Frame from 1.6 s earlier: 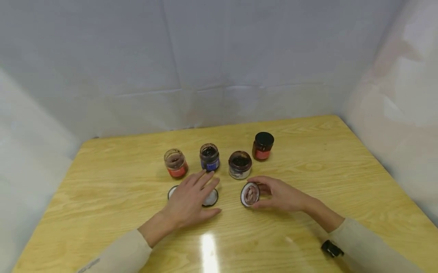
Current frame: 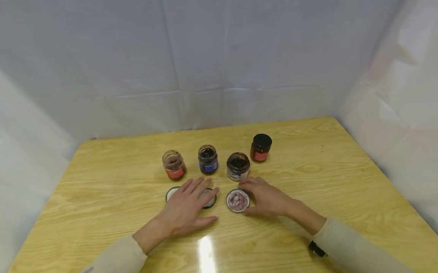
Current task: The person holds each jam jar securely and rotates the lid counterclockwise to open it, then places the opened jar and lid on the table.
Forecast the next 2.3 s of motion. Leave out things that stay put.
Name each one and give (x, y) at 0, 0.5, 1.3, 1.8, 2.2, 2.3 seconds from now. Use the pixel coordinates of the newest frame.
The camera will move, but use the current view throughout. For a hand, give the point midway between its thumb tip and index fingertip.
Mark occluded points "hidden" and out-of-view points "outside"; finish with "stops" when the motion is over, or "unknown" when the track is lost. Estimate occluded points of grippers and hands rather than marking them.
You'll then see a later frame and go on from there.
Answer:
right hand: (234, 198) (234, 198) (259, 182) (278, 173) (282, 171) (284, 171)

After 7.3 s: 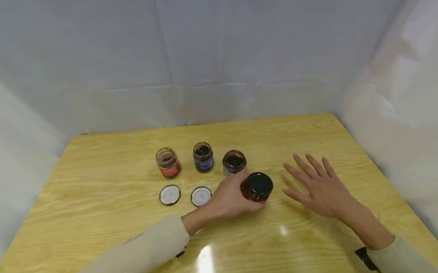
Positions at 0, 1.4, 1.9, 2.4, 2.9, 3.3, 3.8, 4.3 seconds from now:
dark red jam jar with red label: (255, 190) (221, 202) (218, 204) (214, 205) (215, 211) stops
black lid with white underside: (259, 185) (229, 197) (228, 198) (226, 200) (227, 207) (229, 209) (226, 210) (225, 206)
left hand: (254, 188) (221, 200) (216, 202) (214, 203) (213, 211) stops
right hand: (278, 176) (235, 183) (217, 194) (213, 197) (213, 206) (215, 209) (213, 208) (211, 200)

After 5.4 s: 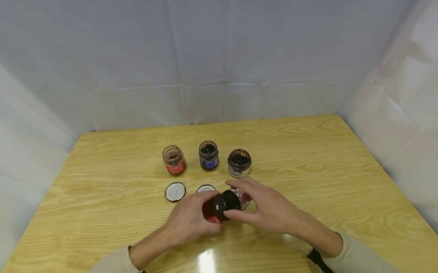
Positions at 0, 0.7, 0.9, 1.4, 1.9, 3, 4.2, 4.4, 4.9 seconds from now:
dark red jam jar with red label: (216, 209) (216, 212) (216, 211) (216, 212) (216, 216) (216, 217) (219, 213) (222, 210) (235, 197)
black lid with white underside: (231, 202) (232, 208) (231, 208) (232, 207) (233, 214) (232, 214) (243, 203) (252, 198) (272, 188)
left hand: (217, 209) (217, 212) (216, 212) (215, 213) (217, 217) (217, 218) (219, 214) (221, 211) (234, 197)
right hand: (220, 197) (220, 206) (218, 204) (218, 205) (220, 210) (218, 212) (234, 203) (242, 197) (262, 186)

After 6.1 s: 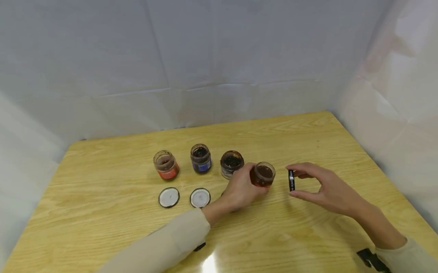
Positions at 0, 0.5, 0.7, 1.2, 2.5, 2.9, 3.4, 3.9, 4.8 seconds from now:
dark red jam jar with red label: (262, 176) (265, 171) (266, 170) (269, 164) (268, 160) stops
black lid with white underside: (292, 180) (291, 181) (290, 182) (289, 186) (292, 179) (285, 180) (279, 184) (275, 189) (272, 194)
left hand: (257, 176) (259, 172) (260, 171) (262, 166) (265, 145) (251, 158) (234, 182) (219, 197) (210, 206)
right hand: (281, 180) (281, 181) (280, 182) (279, 185) (283, 179) (276, 178) (269, 182) (266, 188) (265, 194)

